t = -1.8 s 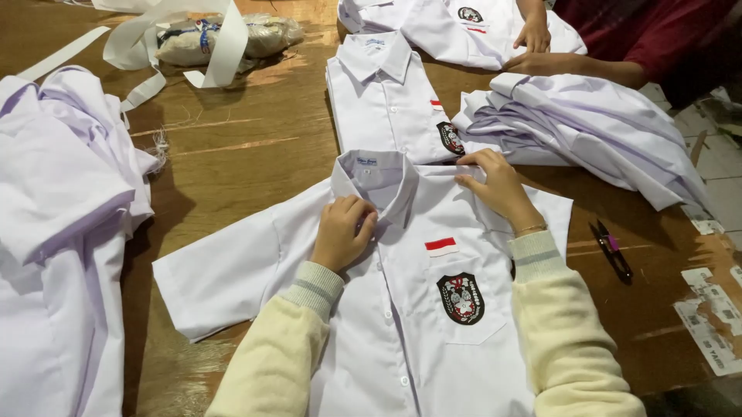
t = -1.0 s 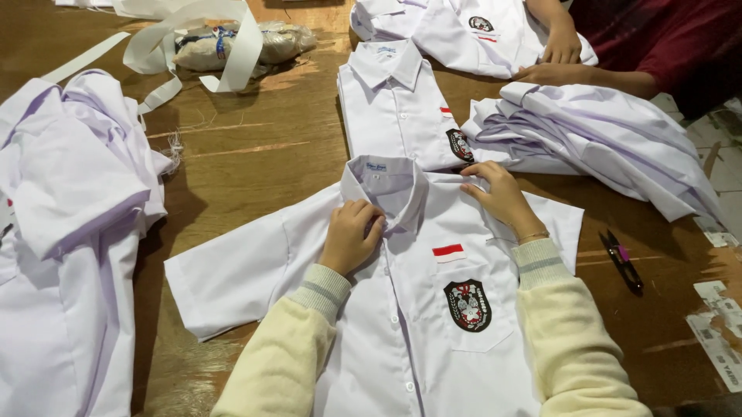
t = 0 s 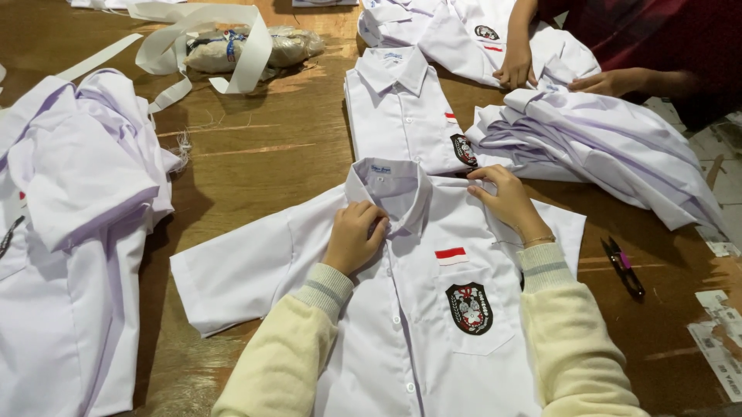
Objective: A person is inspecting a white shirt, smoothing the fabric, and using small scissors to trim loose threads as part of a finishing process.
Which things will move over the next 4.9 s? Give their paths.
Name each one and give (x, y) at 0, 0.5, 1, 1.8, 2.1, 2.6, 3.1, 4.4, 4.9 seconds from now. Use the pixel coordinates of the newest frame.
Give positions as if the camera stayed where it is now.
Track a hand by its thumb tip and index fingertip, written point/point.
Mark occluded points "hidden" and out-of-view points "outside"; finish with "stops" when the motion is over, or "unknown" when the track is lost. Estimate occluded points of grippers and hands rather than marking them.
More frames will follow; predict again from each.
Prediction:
white short-sleeved shirt with badge: (402, 305) (402, 304) (402, 304) (402, 305) (399, 303) (401, 302) (406, 324) (403, 304) (404, 304)
left hand: (387, 220)/(385, 220) (386, 221)/(385, 220) (386, 220)/(385, 220) (368, 201)/(369, 201) (335, 200)/(334, 175) (352, 206)/(345, 181) (369, 228)/(359, 224) (397, 195)/(403, 177) (400, 198)/(398, 172)
right hand: (468, 188)/(469, 176) (470, 188)/(471, 176) (470, 186)/(471, 176) (463, 182)/(463, 172) (430, 196)/(431, 175) (437, 193)/(436, 185) (457, 222)/(444, 217) (548, 197)/(565, 206) (561, 197)/(567, 193)

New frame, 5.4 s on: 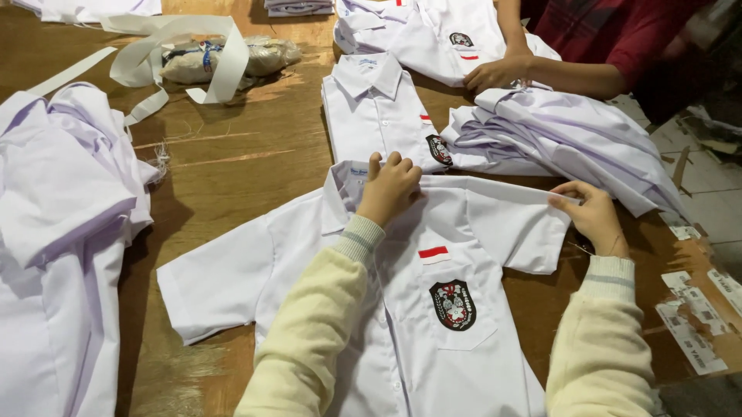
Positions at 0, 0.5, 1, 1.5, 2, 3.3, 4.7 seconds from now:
left hand: (421, 194)/(410, 183) (402, 178)/(412, 174) (419, 181)/(418, 183) (452, 193)/(451, 185) (451, 187)/(456, 176) (461, 187)/(464, 177) (474, 206)/(465, 179)
right hand: (548, 198)/(552, 195) (551, 194)/(551, 206) (541, 207)/(548, 203) (550, 200)/(552, 206) (556, 211)/(559, 204) (555, 258)/(572, 259) (511, 244)/(530, 227)

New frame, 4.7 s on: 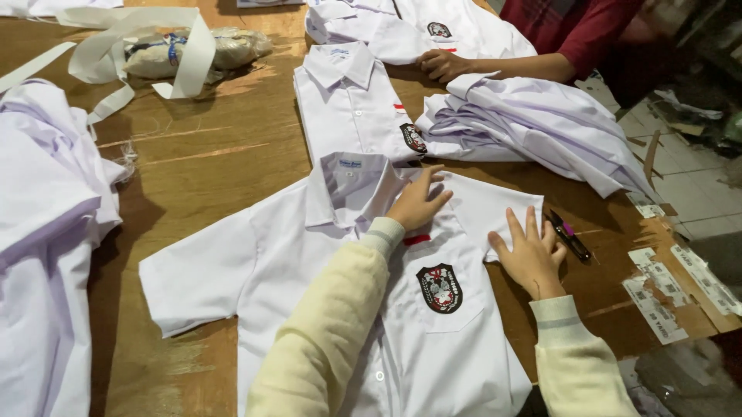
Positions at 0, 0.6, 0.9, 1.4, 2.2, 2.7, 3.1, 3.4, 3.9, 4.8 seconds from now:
left hand: (452, 193)/(444, 167) (315, 187)/(314, 176) (313, 194)/(315, 177) (325, 194)/(315, 179) (265, 213)/(255, 201) (255, 221)/(248, 203) (296, 197)/(295, 174) (318, 186)/(316, 166) (310, 167)/(303, 159) (324, 164)/(319, 157)
right hand: (489, 229)/(508, 212) (400, 191)/(403, 158) (388, 183)/(393, 165) (394, 176)/(394, 157) (316, 187)/(328, 179) (325, 178)/(330, 175) (369, 158)/(368, 142) (396, 192)/(397, 166) (423, 152)/(418, 151) (377, 163)/(392, 151)

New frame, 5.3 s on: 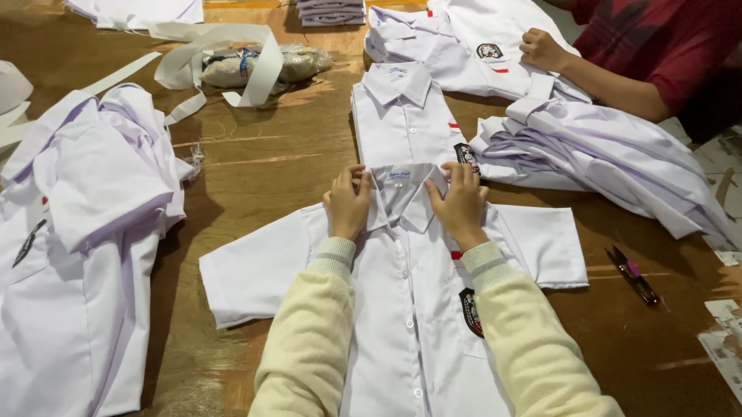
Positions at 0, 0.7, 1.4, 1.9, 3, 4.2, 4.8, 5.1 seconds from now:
left hand: (369, 172)/(364, 170) (372, 189)/(363, 174) (374, 190)/(367, 180) (369, 189)/(365, 181) (366, 195)/(360, 186) (376, 192)/(365, 182) (374, 185)/(364, 185) (371, 188)/(362, 188)
right hand: (426, 184)/(444, 171) (374, 179)/(380, 169) (373, 175)/(376, 172) stops

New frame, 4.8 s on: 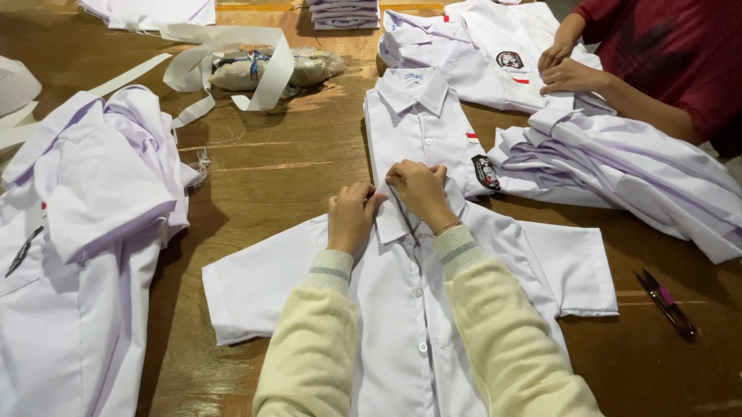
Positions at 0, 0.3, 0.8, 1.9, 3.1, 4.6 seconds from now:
left hand: (387, 195)/(376, 195) (384, 199)/(374, 198) (386, 197)/(375, 198) (408, 206)/(410, 204) (427, 212)/(417, 210) (433, 210)/(429, 198)
right hand: (386, 179)/(389, 178) (385, 181)/(388, 181) (386, 173)/(392, 182) (460, 215)/(444, 220) (586, 239)/(601, 236) (607, 241)/(637, 230)

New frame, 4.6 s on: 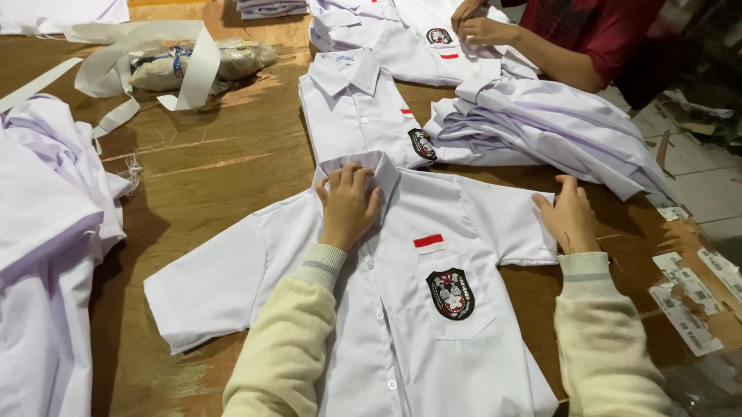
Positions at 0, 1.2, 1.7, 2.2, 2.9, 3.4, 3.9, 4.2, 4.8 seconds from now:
white short-sleeved shirt with badge: (383, 299) (382, 302) (382, 324) (378, 313) (382, 312) (381, 319) (378, 329) (384, 323) (383, 322)
left hand: (376, 188)/(371, 176) (428, 174)/(434, 161) outside outside outside unknown
right hand: (536, 195)/(560, 181) (549, 180)/(562, 179) (570, 379)/(565, 378) outside/(536, 402) outside/(535, 415) unknown

